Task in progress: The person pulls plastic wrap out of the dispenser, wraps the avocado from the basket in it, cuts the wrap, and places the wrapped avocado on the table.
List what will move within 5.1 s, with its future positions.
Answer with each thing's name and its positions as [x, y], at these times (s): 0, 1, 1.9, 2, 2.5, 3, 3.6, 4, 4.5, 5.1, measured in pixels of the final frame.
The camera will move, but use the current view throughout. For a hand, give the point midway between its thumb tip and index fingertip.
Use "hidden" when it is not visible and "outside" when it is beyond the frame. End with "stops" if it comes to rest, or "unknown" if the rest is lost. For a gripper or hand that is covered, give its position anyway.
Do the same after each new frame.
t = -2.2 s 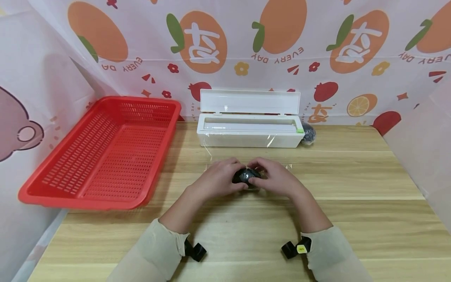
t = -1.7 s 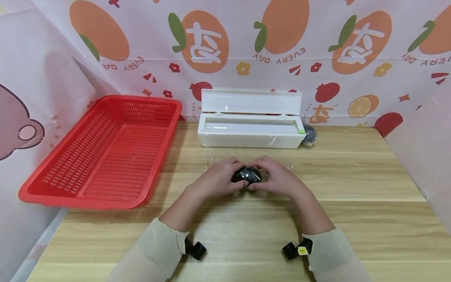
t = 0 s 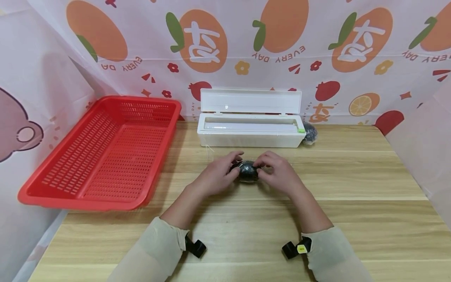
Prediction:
dark green avocado: [246, 171] [246, 166] [247, 165] [247, 164] [245, 163] [245, 163] [244, 160] [246, 160] [245, 158] [246, 156]
left hand: [230, 162] [227, 157] [229, 159] [226, 157] [223, 157] [220, 156] [214, 146] [219, 155] [234, 159] [235, 155]
right hand: [245, 170] [241, 167] [248, 162] [248, 162] [242, 165] [243, 165] [243, 161] stops

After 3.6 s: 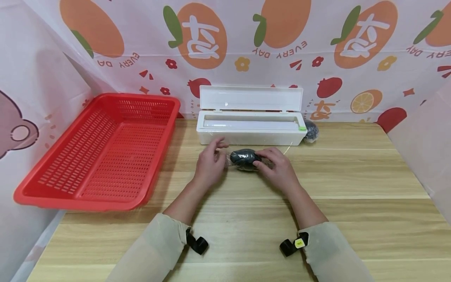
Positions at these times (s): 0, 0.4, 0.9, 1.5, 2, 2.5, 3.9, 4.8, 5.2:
dark green avocado: [245, 158] [246, 159] [245, 157] [246, 154] [246, 152] [247, 151] stops
clear plastic wrap sheet: [245, 154] [247, 154] [247, 152] [248, 151] [248, 149] [249, 149] [248, 148] [250, 147] [253, 147]
left hand: [214, 144] [219, 154] [234, 158] [235, 153] [230, 146] [234, 150] [231, 145] [234, 147] [234, 148]
right hand: [243, 159] [244, 158] [243, 156] [242, 156] [242, 153] [242, 153] [245, 145] [246, 146] [254, 146]

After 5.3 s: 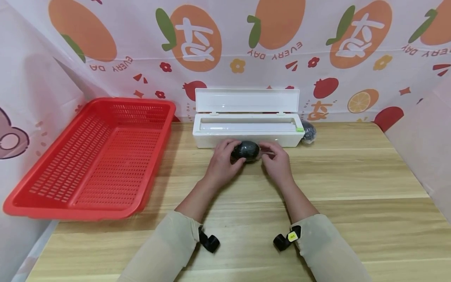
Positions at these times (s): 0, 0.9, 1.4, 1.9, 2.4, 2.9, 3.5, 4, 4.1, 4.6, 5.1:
clear plastic wrap sheet: [249, 150] [249, 149] [251, 151] [252, 152] [253, 152] [253, 153] [255, 153] [231, 152] stops
left hand: [231, 151] [230, 149] [229, 150] [231, 150] [232, 150] [231, 149] [239, 147] [281, 133] [286, 130] [289, 129] [286, 132]
right hand: [250, 149] [248, 149] [264, 144] [288, 131] [287, 129] [285, 128] stops

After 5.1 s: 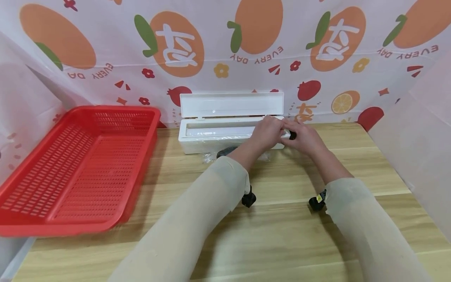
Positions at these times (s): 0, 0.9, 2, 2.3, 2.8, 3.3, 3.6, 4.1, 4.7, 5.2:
clear plastic wrap sheet: [218, 155] [218, 155] [218, 155] [218, 155] [218, 155] [218, 155] [218, 155] [218, 155] [218, 155] [247, 161]
left hand: [272, 135] [266, 133] [222, 136] [213, 138] [194, 139] [179, 140] [177, 140] [171, 140] [211, 144] [221, 152]

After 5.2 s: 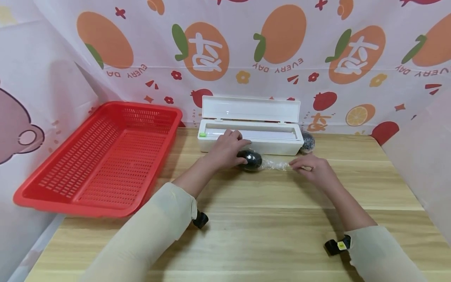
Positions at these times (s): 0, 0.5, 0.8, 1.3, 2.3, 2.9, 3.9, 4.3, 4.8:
clear plastic wrap sheet: [261, 163] [263, 166] [258, 165] [247, 160] [246, 163] [244, 159] [247, 162] stops
left hand: [238, 152] [236, 159] [236, 160] [230, 158] [222, 160] [223, 155] [237, 158] [234, 157] [237, 160]
right hand: [283, 169] [287, 161] [259, 149] [236, 155] [237, 158] [236, 156] [242, 154] [243, 152] [246, 149]

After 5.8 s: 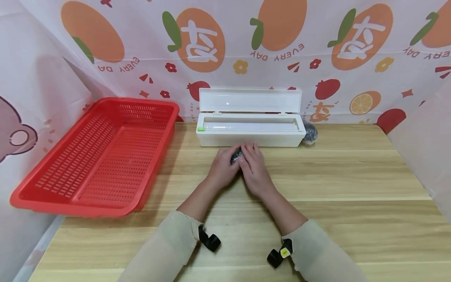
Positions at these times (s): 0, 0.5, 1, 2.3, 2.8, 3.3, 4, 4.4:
dark green avocado: [240, 157] [240, 157] [240, 157] [247, 156] [248, 159] [252, 160] [250, 163] [248, 162]
clear plastic wrap sheet: [238, 157] [240, 157] [240, 157] [247, 154] [248, 159] [252, 160] [250, 163] [248, 162]
right hand: [230, 151] [237, 151] [232, 158] [236, 146] [239, 148] [241, 148] [237, 149] [234, 150]

